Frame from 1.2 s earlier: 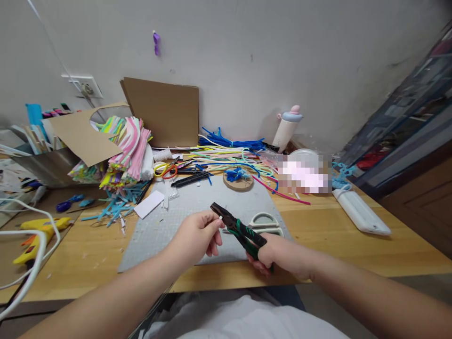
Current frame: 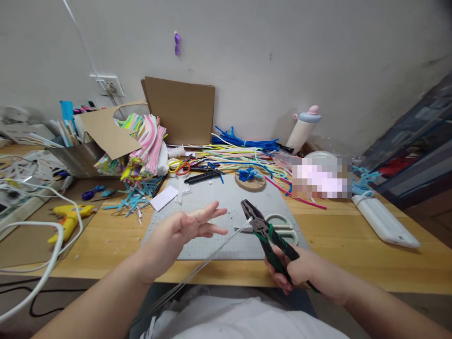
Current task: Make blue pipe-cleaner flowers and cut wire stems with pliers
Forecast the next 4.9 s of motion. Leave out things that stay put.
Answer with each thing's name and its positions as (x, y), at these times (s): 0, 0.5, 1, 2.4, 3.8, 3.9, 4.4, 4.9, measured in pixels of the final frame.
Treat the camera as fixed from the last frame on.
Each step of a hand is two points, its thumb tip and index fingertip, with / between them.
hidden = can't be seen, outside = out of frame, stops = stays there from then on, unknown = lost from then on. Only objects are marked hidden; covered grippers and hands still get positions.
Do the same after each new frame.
green and black pliers: (268, 238) (259, 239) (250, 242) (258, 259) (257, 261) (257, 261) (253, 249) (253, 253)
bundle of thin stem wires: (201, 266) (231, 233) (228, 230) (220, 230) (222, 235) (222, 235) (219, 235) (219, 233)
left hand: (195, 217)/(223, 206) (229, 229)/(231, 235) (232, 228)/(232, 244) (220, 235)/(221, 255) (224, 239)/(224, 253) (223, 239)/(223, 254) (224, 234)/(223, 247) (225, 234)/(223, 245)
right hand: (289, 281)/(272, 271) (283, 279)/(270, 270) (276, 278)/(261, 260) (297, 302)/(268, 287) (281, 294)/(257, 275) (280, 292)/(256, 270) (276, 272)/(259, 254) (277, 283)/(255, 263)

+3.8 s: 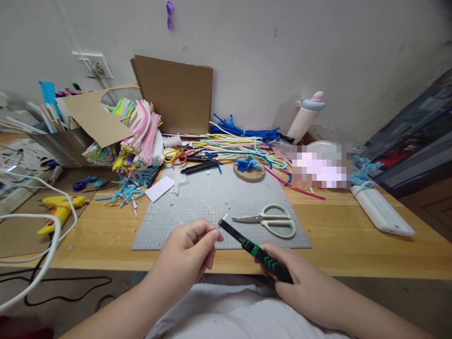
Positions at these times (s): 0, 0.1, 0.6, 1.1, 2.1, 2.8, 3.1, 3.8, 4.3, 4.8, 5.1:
green and black pliers: (254, 250) (254, 251) (251, 239) (251, 243) (255, 259) (254, 257) (253, 257) (253, 256) (253, 256) (253, 260) (246, 249)
bundle of thin stem wires: (219, 226) (219, 226) (216, 226) (215, 224) (221, 232) (228, 235) (228, 236) (228, 236) (228, 236) (233, 242) (227, 232)
left hand: (220, 230)/(221, 244) (220, 230)/(220, 244) (221, 225)/(220, 237) (222, 224)/(220, 236) (224, 235)/(222, 249) (231, 236)/(230, 251) (234, 235)/(232, 251) (236, 235)/(232, 252) (234, 235)/(232, 250) (238, 241)/(236, 257) (233, 235)/(228, 255)
right hand: (278, 282)/(254, 265) (277, 280)/(254, 260) (273, 261)/(256, 244) (274, 272)/(252, 253) (293, 308)/(259, 283) (296, 305)/(258, 286) (299, 310)/(264, 291) (299, 310)/(277, 287) (290, 302)/(250, 279) (271, 304)/(254, 294) (263, 281)/(253, 275)

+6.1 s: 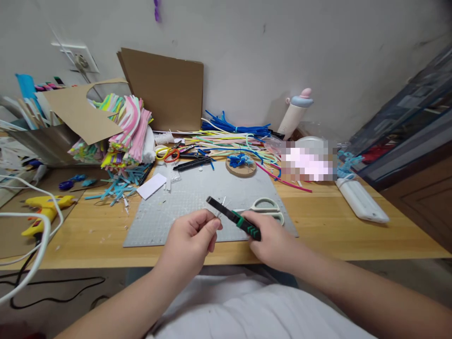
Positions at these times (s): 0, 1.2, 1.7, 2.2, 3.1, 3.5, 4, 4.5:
green and black pliers: (239, 220) (259, 183) (416, 185) (390, 200) (244, 202) (248, 223) (249, 238) (251, 236)
bundle of thin stem wires: (218, 214) (219, 206) (350, 135) (259, 191) (230, 194) (231, 207) (228, 218) (225, 218)
left hand: (221, 220)/(221, 234) (220, 220)/(216, 232) (215, 202)/(213, 211) (259, 191)/(261, 189) (229, 197)/(226, 198) (239, 208)/(232, 216) (238, 219)/(229, 228) (230, 221)/(225, 231)
right hand: (257, 242)/(242, 231) (263, 204)/(256, 198) (381, 200)/(383, 194) (360, 215)/(363, 206) (244, 232)/(240, 222) (256, 249)/(255, 234) (268, 286)/(237, 255) (270, 274)/(239, 246)

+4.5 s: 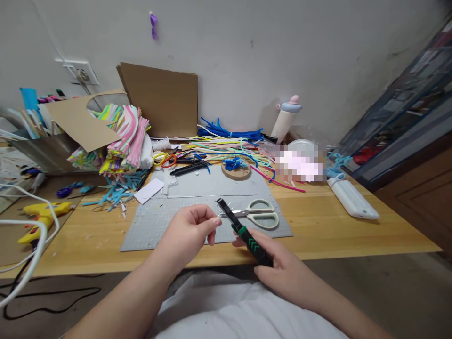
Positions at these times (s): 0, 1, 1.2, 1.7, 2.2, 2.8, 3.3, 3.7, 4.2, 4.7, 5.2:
green and black pliers: (244, 234) (245, 236) (245, 238) (247, 234) (246, 234) (245, 228) (262, 218) (254, 207) (249, 209) (249, 207) (259, 203)
bundle of thin stem wires: (218, 217) (220, 218) (222, 219) (214, 213) (212, 208) (212, 211) (218, 207) (233, 224) (230, 219) (147, 276) (228, 220)
left hand: (223, 219)/(218, 229) (226, 221)/(220, 233) (226, 222)/(220, 233) (218, 214)/(213, 230) (216, 211)/(212, 226) (219, 210)/(214, 221) (225, 207)/(220, 216) (237, 226)/(235, 237) (232, 221)/(230, 234) (229, 225)/(231, 234) (230, 222)/(227, 232)
right hand: (262, 271)/(233, 245) (259, 271)/(249, 265) (262, 280)/(261, 268) (258, 276)/(243, 258) (258, 266)/(241, 256) (258, 249)/(244, 238) (254, 234)/(250, 228) (245, 212)/(241, 212) (236, 215)/(236, 216) (237, 211)/(237, 213) (247, 203)/(247, 202)

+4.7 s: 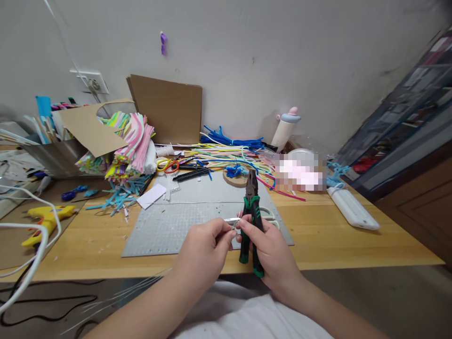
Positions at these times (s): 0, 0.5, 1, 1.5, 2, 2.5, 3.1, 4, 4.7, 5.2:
green and black pliers: (251, 215) (261, 211) (245, 234) (241, 235) (243, 237) (245, 238) (245, 237) (240, 222) (255, 217) (250, 212)
bundle of thin stem wires: (152, 281) (231, 227) (113, 279) (111, 278) (110, 279) (109, 281) (110, 282) (120, 277) (114, 276) (137, 265)
left hand: (232, 232)/(234, 241) (233, 229)/(230, 239) (208, 210)/(205, 224) (212, 222)/(208, 234) (212, 227)/(203, 242) (209, 228)/(203, 245) (211, 228)/(205, 243) (211, 218)/(211, 227) (207, 216)/(202, 229) (223, 222)/(221, 232)
right hand: (240, 218)/(240, 220) (250, 211)/(250, 210) (252, 268)/(238, 254) (248, 268)/(235, 255) (253, 273)/(249, 269) (252, 274)/(250, 271) (251, 271)/(249, 269) (241, 245)/(235, 238) (253, 242)/(249, 231) (242, 214)/(238, 221)

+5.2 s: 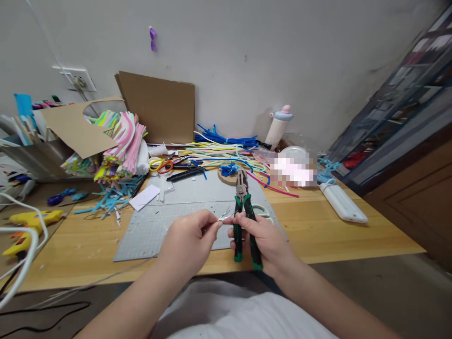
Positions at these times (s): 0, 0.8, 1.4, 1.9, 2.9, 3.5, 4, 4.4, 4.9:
green and black pliers: (244, 211) (271, 210) (257, 216) (256, 222) (257, 219) (255, 222) stops
bundle of thin stem wires: (127, 270) (171, 210) (161, 213) (151, 227) (148, 232) (145, 253) (144, 234) (143, 236) (143, 248)
left hand: (217, 222)/(216, 232) (231, 195)/(232, 197) (226, 187)/(227, 192) (222, 189)/(219, 198) (226, 202)/(224, 208) (222, 205)/(223, 211) stops
right hand: (236, 213)/(232, 220) (263, 220)/(259, 218) (254, 240)/(244, 226) (263, 260)/(240, 227) (266, 260)/(247, 233) (263, 264)/(249, 241) (258, 259)/(250, 243) (259, 260)/(251, 244) (250, 244)/(246, 226)

